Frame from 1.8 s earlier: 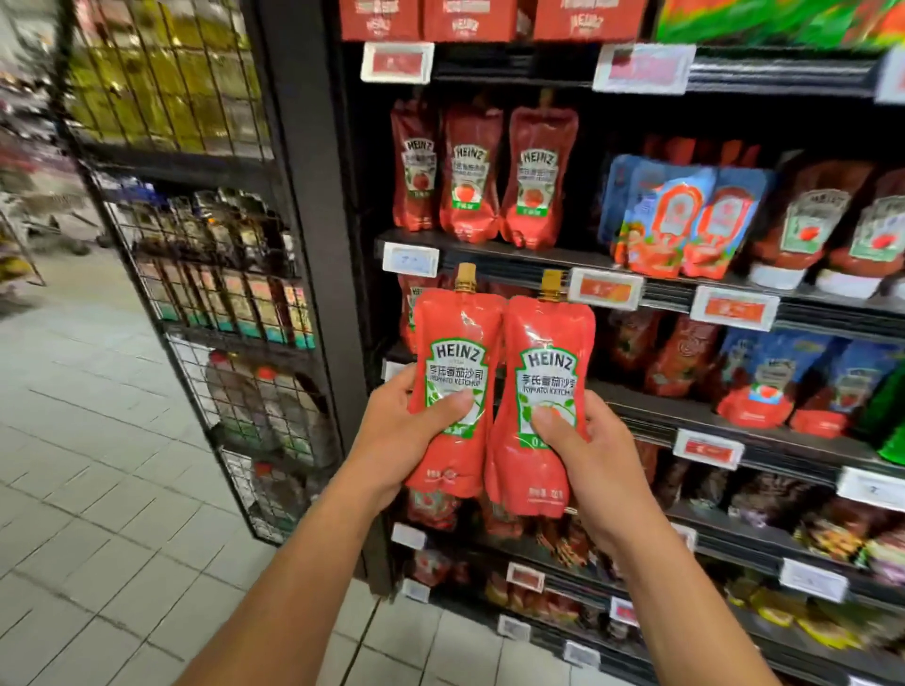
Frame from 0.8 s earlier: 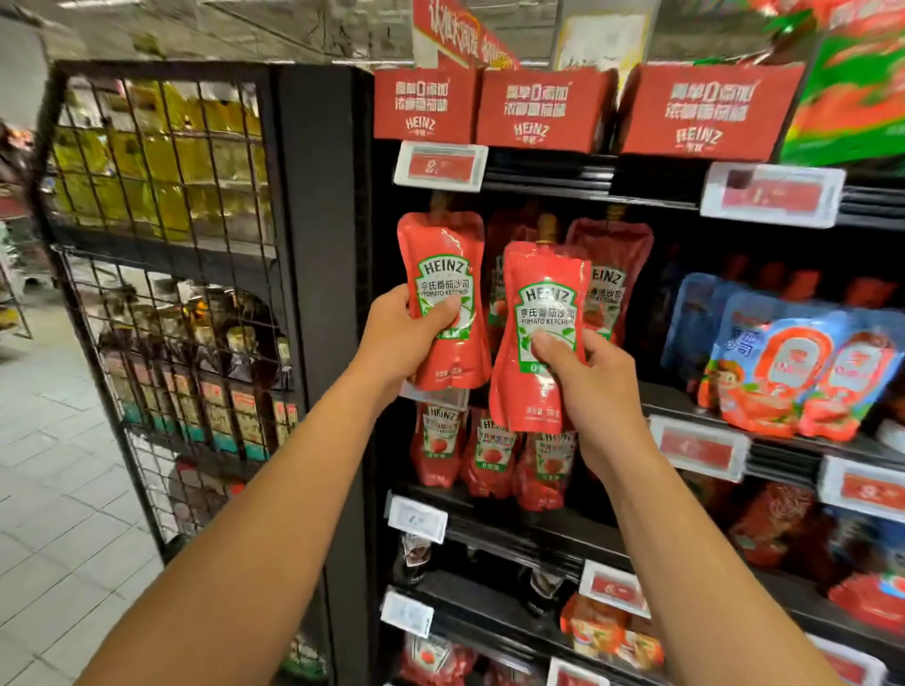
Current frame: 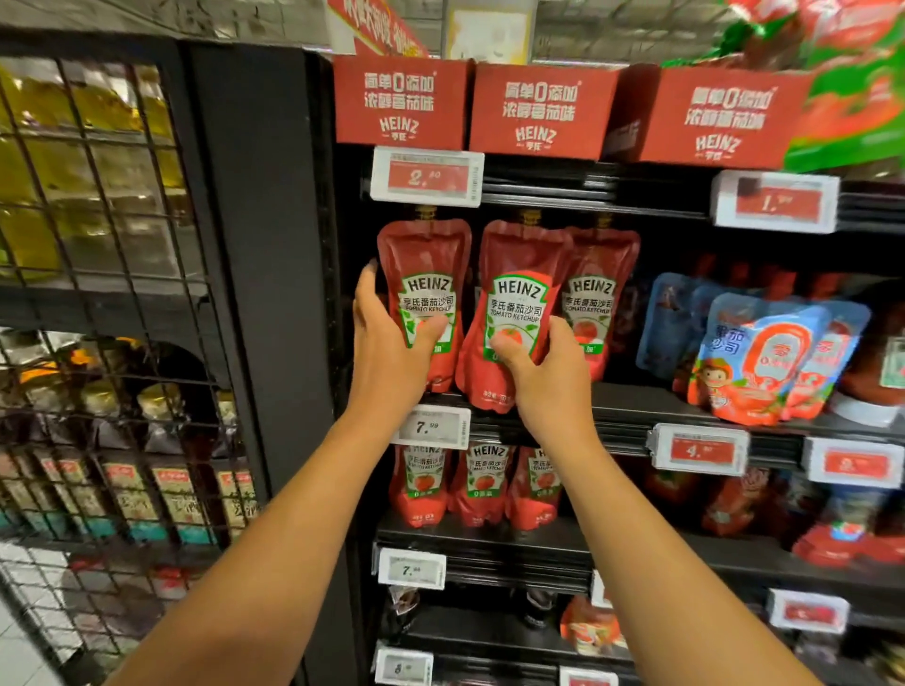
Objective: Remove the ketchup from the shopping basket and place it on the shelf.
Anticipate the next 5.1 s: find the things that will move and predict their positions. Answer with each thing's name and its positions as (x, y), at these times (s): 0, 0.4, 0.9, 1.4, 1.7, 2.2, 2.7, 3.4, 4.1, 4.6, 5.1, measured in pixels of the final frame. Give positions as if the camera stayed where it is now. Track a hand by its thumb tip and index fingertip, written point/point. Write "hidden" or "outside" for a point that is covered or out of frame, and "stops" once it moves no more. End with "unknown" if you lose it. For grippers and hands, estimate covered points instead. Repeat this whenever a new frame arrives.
red Heinz ketchup pouch: (426, 304) (429, 296) (430, 290) (430, 283) (430, 283) (430, 289) (430, 289) hidden hidden hidden hidden
red Heinz ketchup pouch: (515, 314) (515, 312) (507, 305) (500, 298) (496, 295) (497, 299) (497, 299) hidden hidden hidden hidden
left hand: (440, 317)/(382, 264) (453, 344)/(417, 319) (445, 347)/(412, 320) (433, 339)/(411, 308) (434, 340)/(408, 301) (443, 350)/(421, 323) (595, 431)/(600, 423) outside outside outside outside
right hand: (495, 334)/(516, 320) (483, 352)/(520, 360) (459, 366)/(504, 350) (456, 354)/(496, 331) (453, 346)/(493, 333) (477, 358)/(504, 349) (644, 469)/(658, 482) outside outside outside outside

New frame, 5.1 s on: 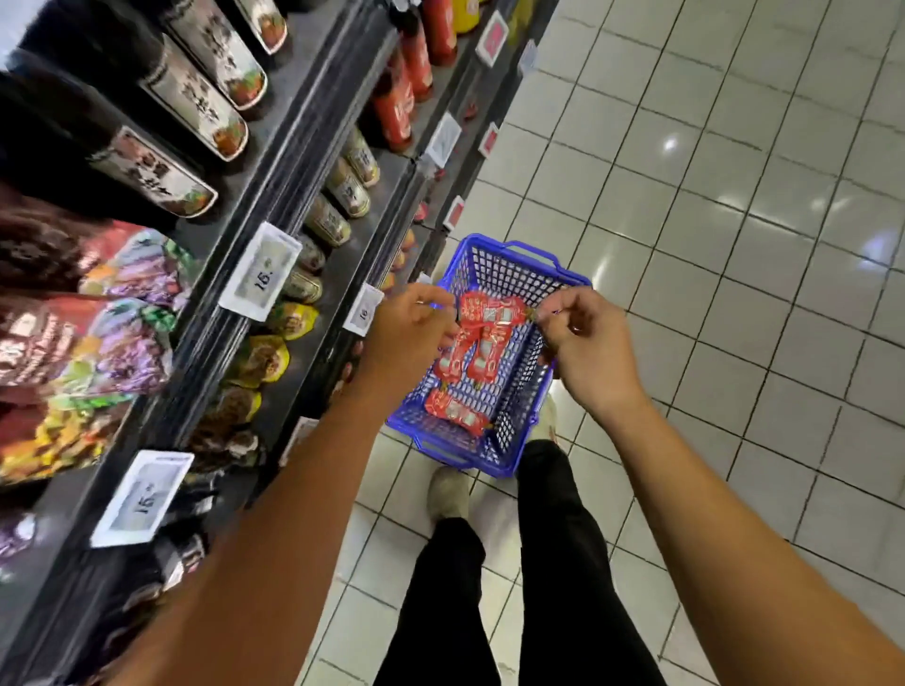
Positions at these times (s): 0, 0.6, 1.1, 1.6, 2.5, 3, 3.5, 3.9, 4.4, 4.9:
red Heinz ketchup pouch: (454, 354) (454, 354) (459, 339) (458, 362) (467, 371) (468, 410) (468, 480) outside hidden hidden
red Heinz ketchup pouch: (492, 308) (492, 308) (490, 308) (501, 324) (553, 372) (557, 387) (662, 404) outside hidden hidden
left hand: (444, 314)/(450, 305) (467, 342)/(472, 342) (462, 339)/(473, 344) (462, 348)/(468, 350) (481, 357)/(479, 367) (483, 411)/(490, 397) (492, 485)/(498, 458) outside unknown
right hand: (549, 315)/(541, 316) (508, 319)/(508, 315) (475, 301)/(465, 320) (489, 322)/(486, 319) (555, 346)/(524, 354) (556, 395)/(540, 379) (674, 464)/(653, 387) outside unknown

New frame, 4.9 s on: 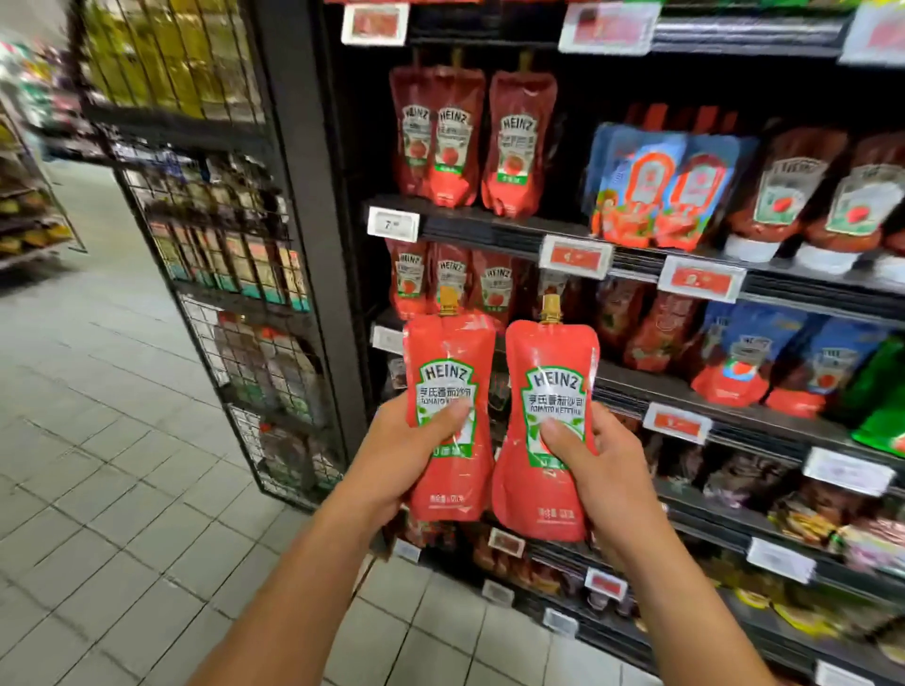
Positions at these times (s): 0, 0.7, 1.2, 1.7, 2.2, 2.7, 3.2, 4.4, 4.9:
red Heinz ketchup pouch: (448, 414) (388, 217) (390, 142) (394, 128) (395, 128) (397, 124) (402, 127) (392, 125) hidden
red Heinz ketchup pouch: (547, 427) (465, 237) (459, 159) (453, 136) (453, 137) (461, 137) (461, 136) (457, 135) hidden
left hand: (470, 398)/(471, 395) (408, 210)/(414, 214) (407, 134)/(408, 132) (417, 133)/(413, 124) (419, 150)/(380, 87) (436, 167)/(401, 113) (437, 166)/(404, 131) (516, 246)/(512, 235) (771, 445)/(785, 439)
right hand: (543, 423)/(540, 404) (466, 238)/(467, 229) (461, 151)/(462, 146) (452, 141)/(460, 142) (431, 160)/(495, 122) (445, 172)/(476, 175) (445, 173)/(471, 174) (534, 253)/(530, 255) (830, 475)/(828, 481)

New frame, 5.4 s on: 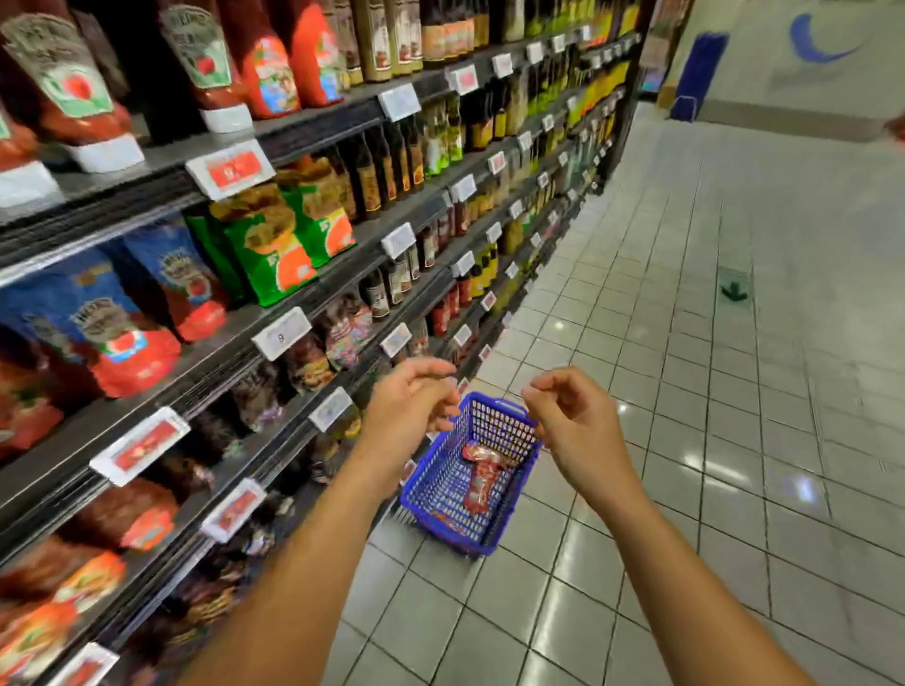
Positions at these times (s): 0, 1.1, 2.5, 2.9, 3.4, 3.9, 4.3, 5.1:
red Heinz ketchup pouch: (481, 485) (481, 485) (484, 488) (473, 498) (463, 459) (463, 408) (470, 368) (382, 375)
red Heinz ketchup pouch: (485, 455) (485, 455) (483, 458) (487, 450) (491, 439) (510, 407) (518, 374) (439, 343)
left hand: (448, 385)/(452, 374) (454, 374)/(457, 368) (478, 476)/(486, 478) (481, 485)/(470, 494) (472, 441)/(467, 450) (463, 397)/(475, 400) (475, 372)/(484, 363) (409, 383)/(384, 358)
right hand: (524, 391)/(529, 394) (521, 377)/(517, 375) (469, 460)/(472, 441) (489, 445)/(481, 441) (495, 412)/(490, 420) (528, 399)/(520, 398) (523, 374)/(503, 378) (460, 370)/(431, 336)

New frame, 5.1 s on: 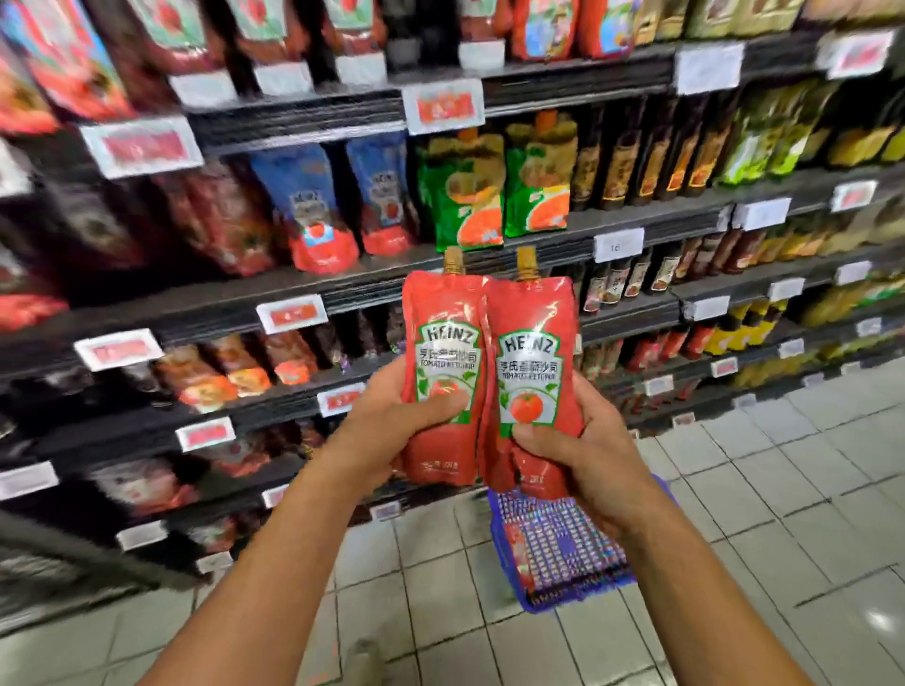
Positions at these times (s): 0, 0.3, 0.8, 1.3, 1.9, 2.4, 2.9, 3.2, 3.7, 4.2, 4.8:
red Heinz ketchup pouch: (445, 378) (230, 357) outside outside outside outside outside outside outside outside outside
red Heinz ketchup pouch: (530, 385) (349, 351) outside outside outside outside outside outside outside outside outside
left hand: (464, 403)/(464, 363) (273, 377)/(269, 335) outside outside outside outside outside outside outside outside outside
right hand: (512, 430)/(518, 371) (314, 408)/(324, 340) outside outside outside outside outside outside outside outside outside

